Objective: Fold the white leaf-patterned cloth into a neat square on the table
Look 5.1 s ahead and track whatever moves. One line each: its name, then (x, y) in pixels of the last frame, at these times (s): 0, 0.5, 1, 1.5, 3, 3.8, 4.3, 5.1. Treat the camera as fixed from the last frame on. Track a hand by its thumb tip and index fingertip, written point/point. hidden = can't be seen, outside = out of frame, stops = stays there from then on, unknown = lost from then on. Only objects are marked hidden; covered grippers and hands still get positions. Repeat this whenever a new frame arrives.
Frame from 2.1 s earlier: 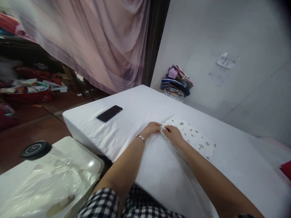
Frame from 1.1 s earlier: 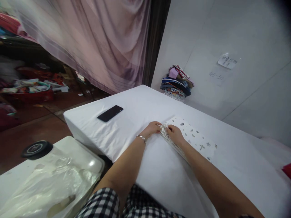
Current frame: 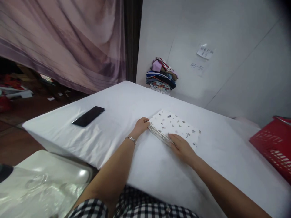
white leaf-patterned cloth: (174, 128) (175, 131) (177, 130) (172, 131) (174, 132) (177, 132) (175, 132) (182, 139)
left hand: (150, 124)/(149, 121) (150, 123)/(150, 119) (162, 129)/(162, 123) (162, 129)/(162, 123) (169, 121)/(165, 115) (158, 119)/(154, 116) unknown
right hand: (171, 145)/(166, 137) (175, 154)/(170, 143) (176, 151)/(173, 138) (181, 135)/(186, 130) (185, 130)/(188, 125) (189, 158)/(188, 145) (198, 151)/(195, 148) (205, 152)/(203, 153)

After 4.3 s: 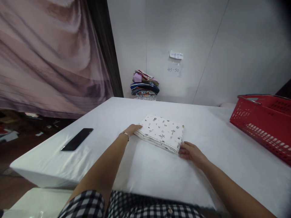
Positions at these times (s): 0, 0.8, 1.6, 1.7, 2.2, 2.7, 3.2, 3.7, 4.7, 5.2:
white leaf-patterned cloth: (160, 132) (167, 137) (165, 136) (166, 136) (165, 137) (166, 138) (167, 138) (167, 139) (167, 138) (166, 137)
right hand: (181, 143)/(181, 142) (189, 142)/(188, 144) (177, 146)/(178, 137) (177, 147)/(178, 138) (172, 130)/(176, 124) (173, 131)/(176, 125) (186, 135)/(189, 131) (193, 148)/(195, 142) (193, 144)/(194, 139) (187, 135)/(185, 141)

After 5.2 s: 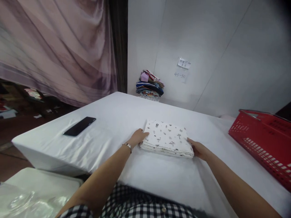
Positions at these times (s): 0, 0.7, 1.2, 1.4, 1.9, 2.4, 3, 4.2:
white leaf-patterned cloth: (166, 137) (168, 142) (166, 142) (161, 140) (164, 141) (165, 141) (164, 143) (167, 139)
left hand: (148, 133)/(143, 132) (147, 137)/(145, 136) (146, 138)/(144, 133) (144, 137)/(143, 134) (161, 136)/(157, 127) (160, 138)/(157, 130) stops
right hand: (187, 139)/(184, 145) (184, 141)/(181, 142) (177, 139)/(178, 130) (163, 142)/(164, 134) (164, 138)/(165, 131) (163, 132)/(165, 126) (149, 127)/(149, 122) (172, 130)/(173, 125)

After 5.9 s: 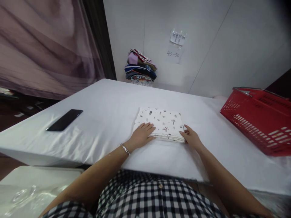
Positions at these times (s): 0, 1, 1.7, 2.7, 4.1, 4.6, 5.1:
left hand: (154, 138)/(156, 128) (156, 134)/(158, 135) (156, 136)/(157, 135) (146, 137)/(151, 133) (152, 118)/(147, 111) (150, 119)/(145, 112) (150, 118)/(145, 112)
right hand: (181, 131)/(184, 125) (171, 137)/(167, 135) (171, 139)/(167, 136) (165, 142)/(161, 130) (165, 117)/(170, 111) (166, 116)/(170, 112) (172, 112)/(176, 110)

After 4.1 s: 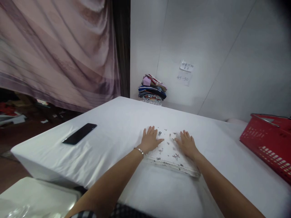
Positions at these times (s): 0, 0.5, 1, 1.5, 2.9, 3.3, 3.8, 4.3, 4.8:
white leaf-patterned cloth: (170, 151) (170, 151) (172, 151) (171, 151) (162, 137) stops
left hand: (163, 140)/(157, 131) (161, 141)/(155, 132) (160, 140)/(156, 132) (151, 135)/(147, 136) (144, 137)/(140, 130) (143, 136)/(138, 131) (139, 148)/(138, 136) (141, 149)/(140, 141) (139, 147)/(139, 146)
right hand: (177, 140)/(181, 134) (177, 139)/(181, 134) (184, 135)/(188, 133) (191, 146)/(192, 147) (182, 143)/(184, 139) (180, 144)/(184, 137) (142, 147)/(140, 144) (147, 142)/(144, 141) (142, 149)/(141, 147)

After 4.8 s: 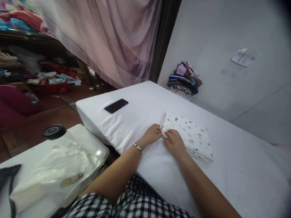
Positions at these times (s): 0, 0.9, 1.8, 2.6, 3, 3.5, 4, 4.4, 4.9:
left hand: (162, 135)/(161, 133) (161, 134)/(160, 136) (162, 135)/(160, 136) (162, 133)/(161, 136) (160, 138)/(157, 138) stops
right hand: (165, 137)/(164, 134) (166, 138)/(164, 135) (168, 135)/(167, 135) (165, 136)/(165, 135) (167, 135)/(167, 135) (167, 136)/(166, 135) (164, 138)/(162, 136) (164, 140)/(161, 135) (199, 157)/(195, 150)

